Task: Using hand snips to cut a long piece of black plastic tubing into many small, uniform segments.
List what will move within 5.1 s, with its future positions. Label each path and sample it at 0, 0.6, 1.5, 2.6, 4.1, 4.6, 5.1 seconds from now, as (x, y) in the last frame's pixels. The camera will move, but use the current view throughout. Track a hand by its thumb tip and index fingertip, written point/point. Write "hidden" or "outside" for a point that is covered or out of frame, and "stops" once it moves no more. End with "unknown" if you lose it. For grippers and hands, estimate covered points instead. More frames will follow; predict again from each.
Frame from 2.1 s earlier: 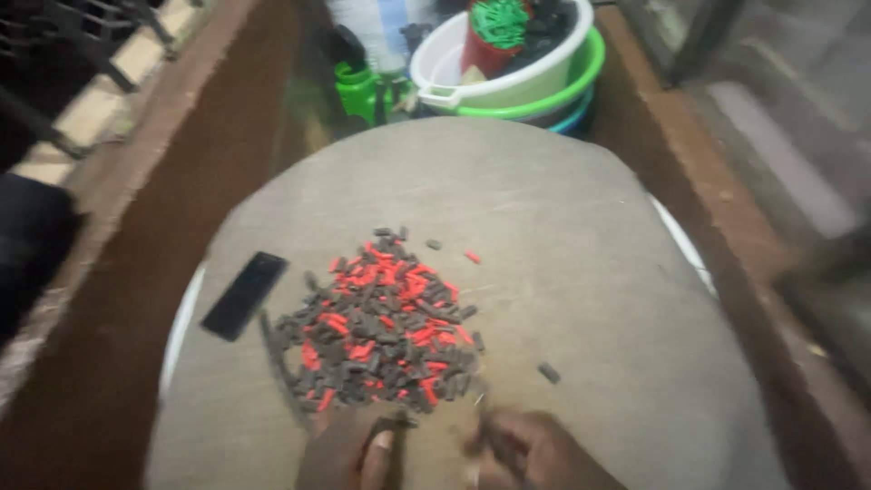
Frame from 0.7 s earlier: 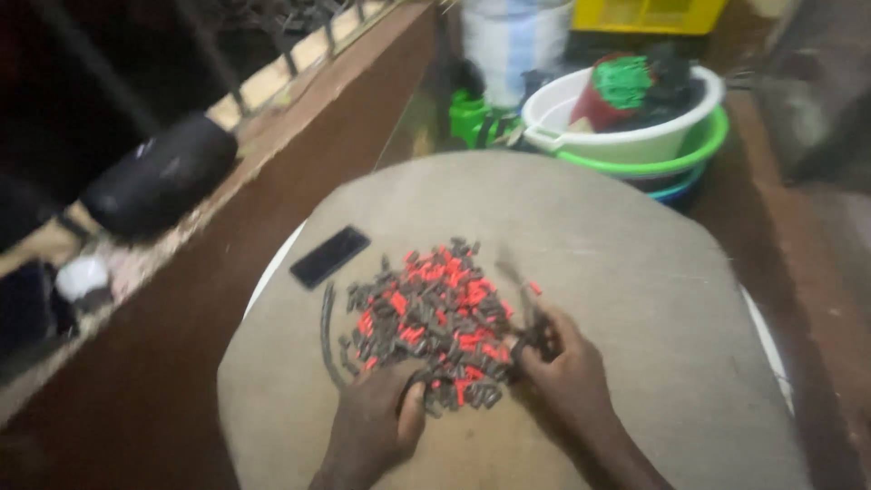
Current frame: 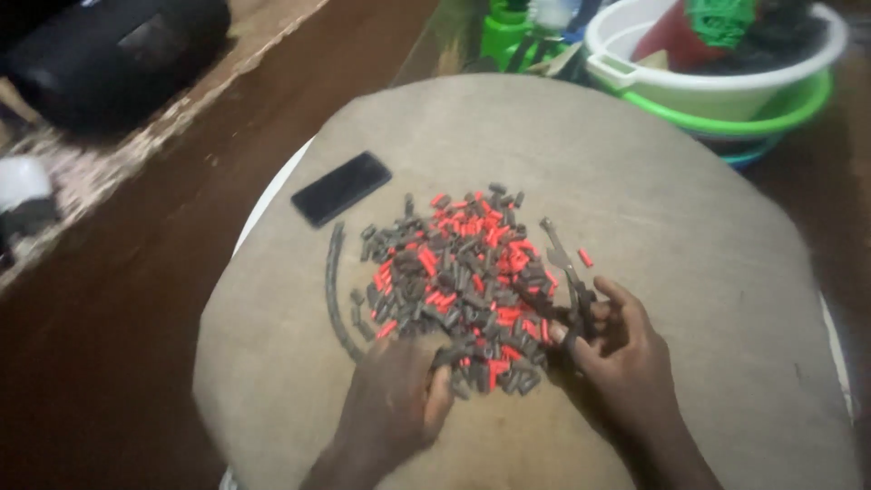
black-handled scissors: (573, 283) (596, 341) (485, 478) outside outside outside outside
long black plastic tubing: (338, 327) (301, 385) (270, 466) (285, 465) (301, 413) (307, 417) (304, 401)
left hand: (444, 375)/(444, 346) (428, 405)/(431, 366) (408, 479)/outside (428, 485)/outside (435, 449)/(423, 451) (443, 454)/(423, 465) (410, 451)/(432, 419)
right hand: (555, 336)/(592, 286) (569, 380)/(573, 344) outside/(481, 488) outside outside outside outside

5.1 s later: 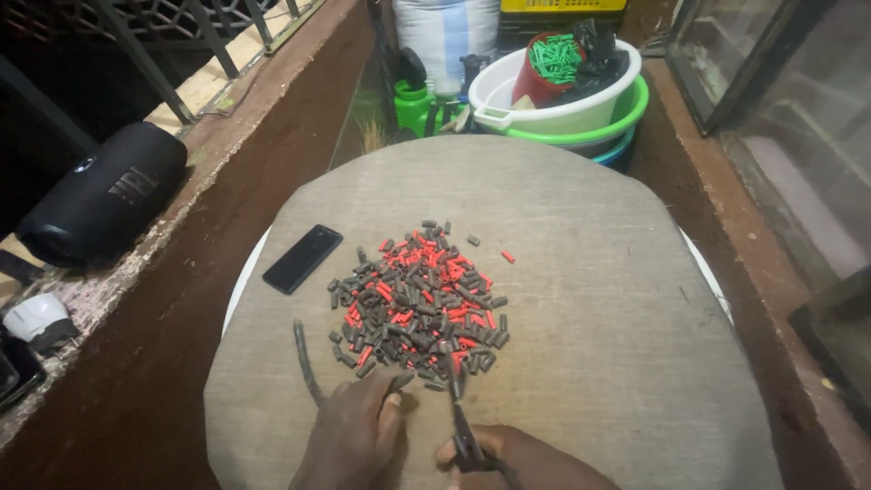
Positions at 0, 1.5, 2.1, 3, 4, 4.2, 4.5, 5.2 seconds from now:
black-handled scissors: (460, 419) (403, 426) (411, 433) (454, 428) (443, 417) (450, 414) (450, 420) (439, 416)
long black plastic tubing: (310, 378) (333, 385) (329, 388) (275, 417) (306, 348) (324, 346) (337, 369) (335, 360)
left hand: (395, 400)/(409, 379) (407, 409)/(398, 402) (418, 417)/(414, 403) (404, 411)/(400, 404) (413, 389)/(391, 402) (418, 389)/(398, 403) (421, 397)/(403, 408) (407, 384)/(385, 406)
right hand: (451, 478)/(438, 463) (431, 480)/(430, 457) (419, 476)/(415, 460) outside/(487, 463) (432, 480)/(457, 458) (439, 474)/(469, 458) (442, 474)/(464, 469) (438, 469)/(457, 458)

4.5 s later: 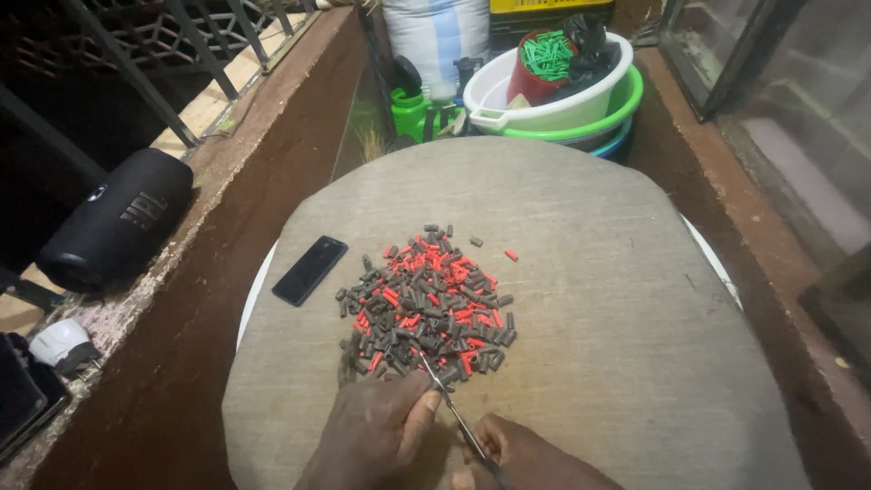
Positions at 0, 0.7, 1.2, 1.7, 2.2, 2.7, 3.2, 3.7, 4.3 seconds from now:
left hand: (429, 397)/(412, 409) (416, 385)/(395, 408) (420, 392)/(401, 411) (413, 380)/(399, 402) (414, 386)/(402, 406) (416, 391)/(396, 415) (414, 386)/(396, 408) (405, 388)/(418, 365) (410, 393)/(419, 383)
right hand: (453, 471)/(475, 466) (450, 467)/(468, 456) (424, 464)/(471, 474) (446, 465)/(474, 461) (457, 473)/(484, 470) (425, 474)/(476, 477) (455, 474)/(486, 474) (459, 476)/(495, 469) (447, 452)/(476, 452)

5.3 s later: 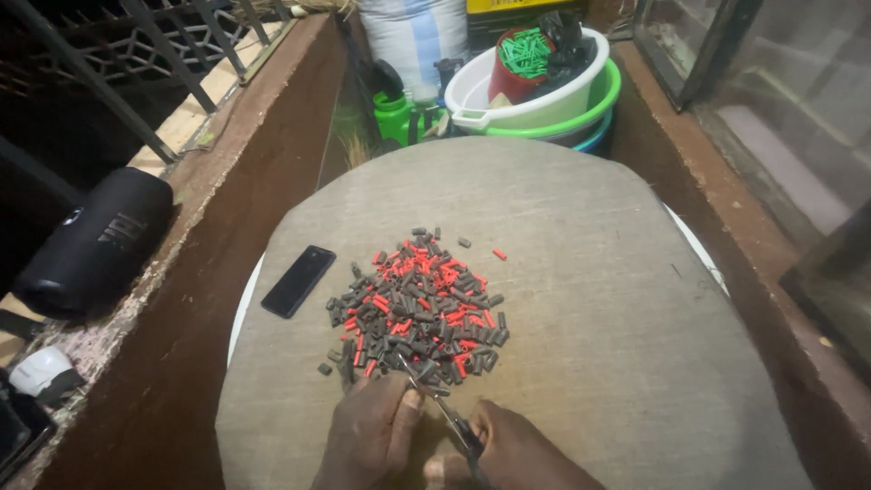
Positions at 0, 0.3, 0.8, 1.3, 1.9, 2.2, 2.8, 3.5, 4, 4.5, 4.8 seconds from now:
black-handled scissors: (449, 414) (438, 402) (447, 407) (444, 410) (454, 412) (474, 404) (460, 412) (449, 411) (444, 405) (446, 407) (450, 410)
left hand: (413, 395)/(400, 415) (407, 390)/(393, 408) (412, 386)/(401, 410) (412, 398)/(403, 414) (416, 394)/(403, 415) (399, 395)/(412, 375) (405, 393)/(413, 390) (410, 391)/(412, 402) (409, 395)/(402, 412) (412, 385)/(403, 413) (417, 391)/(411, 411)
right hand: (431, 468)/(467, 445) (414, 454)/(456, 440) (448, 461)/(477, 449) (422, 472)/(464, 441) (456, 460)/(489, 453) (459, 467)/(500, 445) (445, 479)/(483, 442) (434, 460)/(467, 442) (428, 471)/(459, 431) (446, 450)/(471, 444) (455, 464)/(485, 447)

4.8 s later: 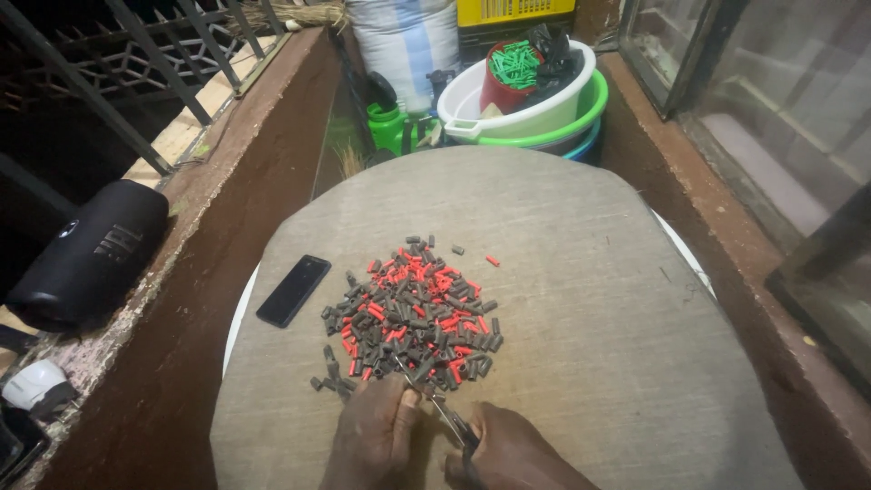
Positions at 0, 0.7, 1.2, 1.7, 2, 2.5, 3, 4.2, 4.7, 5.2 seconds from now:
black-handled scissors: (444, 412) (440, 407) (446, 405) (469, 415) (492, 408) (463, 418) (440, 418) (441, 410) (444, 412) (453, 417)
long black plastic tubing: (340, 387) (340, 390) (344, 386) (339, 386) (343, 380) (403, 381) (406, 392) (417, 376) (418, 383) (430, 390)
left hand: (411, 395)/(405, 415) (411, 394)/(401, 412) (417, 393)/(405, 414) (416, 409)/(421, 400) (394, 404)/(404, 368) (400, 399)/(410, 376) (402, 407)/(401, 417) (411, 397)/(401, 422) (417, 397)/(405, 419) (422, 406)/(413, 423)
right hand: (449, 466)/(479, 448) (441, 459)/(468, 443) (456, 454)/(479, 444) (460, 470)/(498, 452) (486, 472)/(510, 463) (449, 477)/(466, 451) (423, 485)/(439, 462) (431, 463)/(454, 440) (456, 463)/(474, 449) (437, 482)/(465, 459)

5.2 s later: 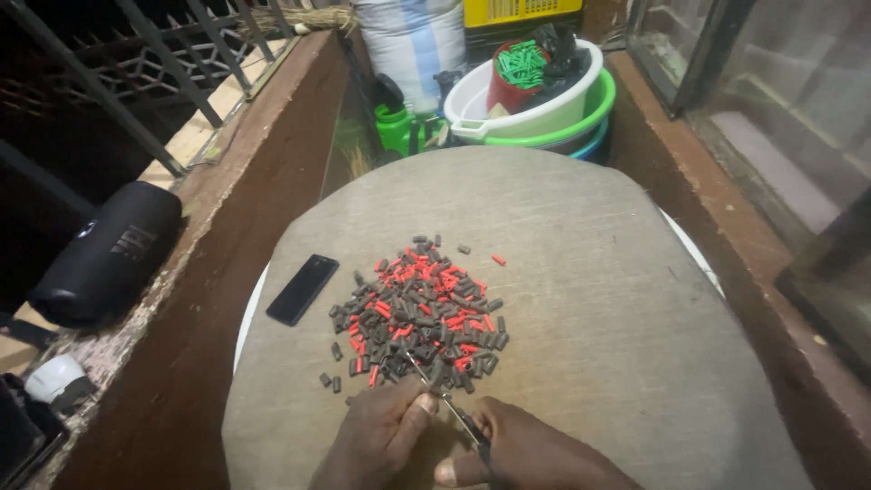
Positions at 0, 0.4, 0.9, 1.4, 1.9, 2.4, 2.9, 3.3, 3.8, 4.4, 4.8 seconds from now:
black-handled scissors: (456, 411) (453, 415) (503, 402) (465, 413) (499, 404) (494, 406) (492, 415) (485, 414) (433, 428) stops
long black plastic tubing: (433, 385) (416, 381) (392, 372) (401, 376) (429, 432) (318, 442) (377, 368) (392, 394) (402, 404) (418, 397) (404, 400)
left hand: (425, 401)/(417, 418) (418, 395)/(407, 413) (393, 389)/(406, 359) (392, 389)/(414, 400) (422, 448)/(418, 437) (309, 465)/(309, 435) (381, 397)/(377, 378) (383, 409)/(381, 430) (390, 421)/(377, 449) (406, 413)/(389, 439) (401, 408)/(388, 436)
right hand: (439, 474)/(467, 453) (462, 469)/(488, 459) (506, 478)/(485, 451) (474, 474)/(483, 455) (493, 461)/(493, 441) (490, 466)/(484, 439) (489, 473)/(492, 451) (478, 462)/(480, 443) (455, 485)/(471, 468) (450, 482)/(447, 481) outside/(455, 466)

